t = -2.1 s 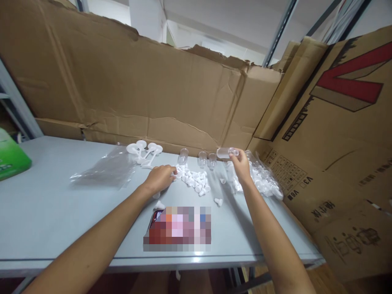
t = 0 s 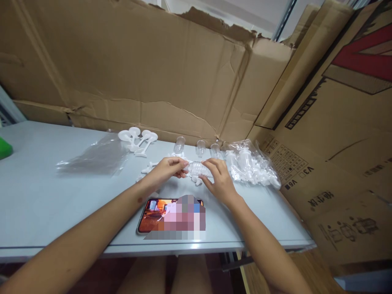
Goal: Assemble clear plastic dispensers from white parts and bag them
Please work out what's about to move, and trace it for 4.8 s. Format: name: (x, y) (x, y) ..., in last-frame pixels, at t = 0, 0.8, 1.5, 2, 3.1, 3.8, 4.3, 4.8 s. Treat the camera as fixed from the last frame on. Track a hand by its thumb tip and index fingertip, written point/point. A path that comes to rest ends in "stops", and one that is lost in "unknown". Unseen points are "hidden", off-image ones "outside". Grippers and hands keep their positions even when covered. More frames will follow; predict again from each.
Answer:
clear ribbed plastic bottle: (202, 170) (201, 168) (206, 164) (202, 167) (185, 176) (184, 182) stops
small white plastic nozzle cap: (185, 167) (185, 167) (185, 163) (180, 161) (163, 161) (160, 165) (161, 164) (163, 169)
left hand: (191, 162)/(188, 168) (191, 162)/(188, 167) (188, 158)/(186, 163) (186, 156)/(180, 163) (170, 165)/(171, 165) (167, 164)/(165, 168) (170, 164)/(166, 168) (173, 168)/(168, 175)
right hand: (202, 175)/(201, 163) (205, 173)/(202, 163) (208, 172)/(214, 155) (203, 176)/(208, 157) (185, 186)/(192, 175) (184, 189)/(189, 179) stops

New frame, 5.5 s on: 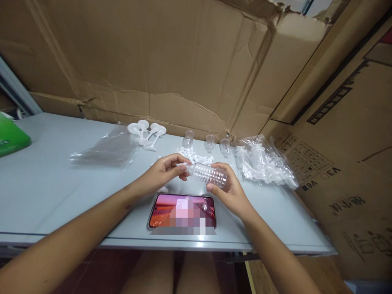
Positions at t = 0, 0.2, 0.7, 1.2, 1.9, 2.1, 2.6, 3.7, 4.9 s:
clear ribbed plastic bottle: (208, 174) (203, 176) (208, 179) (194, 179) (194, 179) (194, 180) (207, 173) (208, 177) (208, 177)
small white plastic nozzle cap: (183, 167) (181, 167) (184, 172) (173, 162) (173, 162) (175, 164) (183, 166) (184, 171) (183, 172)
left hand: (189, 166)/(189, 166) (186, 163)/(183, 169) (191, 173)/(188, 174) (183, 162)/(179, 169) (184, 162)/(182, 168) (185, 163)/(182, 169) (190, 167)/(189, 167) (189, 164)/(182, 173) (190, 173)/(187, 173)
right hand: (209, 184)/(213, 168) (204, 184)/(208, 172) (210, 184)/(212, 175) (200, 184)/(199, 177) (202, 182)/(200, 178) (202, 183)/(200, 179) (211, 179)/(212, 171) (209, 187)/(215, 172) (210, 189)/(215, 172)

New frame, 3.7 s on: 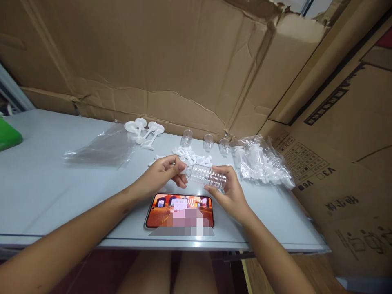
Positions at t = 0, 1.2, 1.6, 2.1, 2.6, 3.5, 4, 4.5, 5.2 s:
clear ribbed plastic bottle: (206, 176) (206, 176) (207, 185) (209, 175) (208, 182) (208, 182) (210, 176) (209, 179) (212, 171)
small white plastic nozzle cap: (183, 170) (181, 171) (185, 181) (184, 169) (184, 180) (185, 180) (185, 171) (183, 175) (186, 175)
left hand: (187, 164)/(180, 172) (188, 172)/(185, 172) (187, 187)/(188, 183) (190, 169)/(187, 169) (185, 183)/(187, 182) (187, 183)/(187, 182) (189, 171)/(190, 167) (186, 178)/(183, 178) (190, 181)/(186, 175)
right hand: (207, 186)/(213, 171) (208, 188)/(213, 171) (216, 173)/(213, 188) (210, 185)/(214, 168) (214, 180)/(213, 181) (213, 180)/(214, 178) (214, 186)/(217, 169) (210, 189)/(212, 175) (226, 185)/(219, 165)

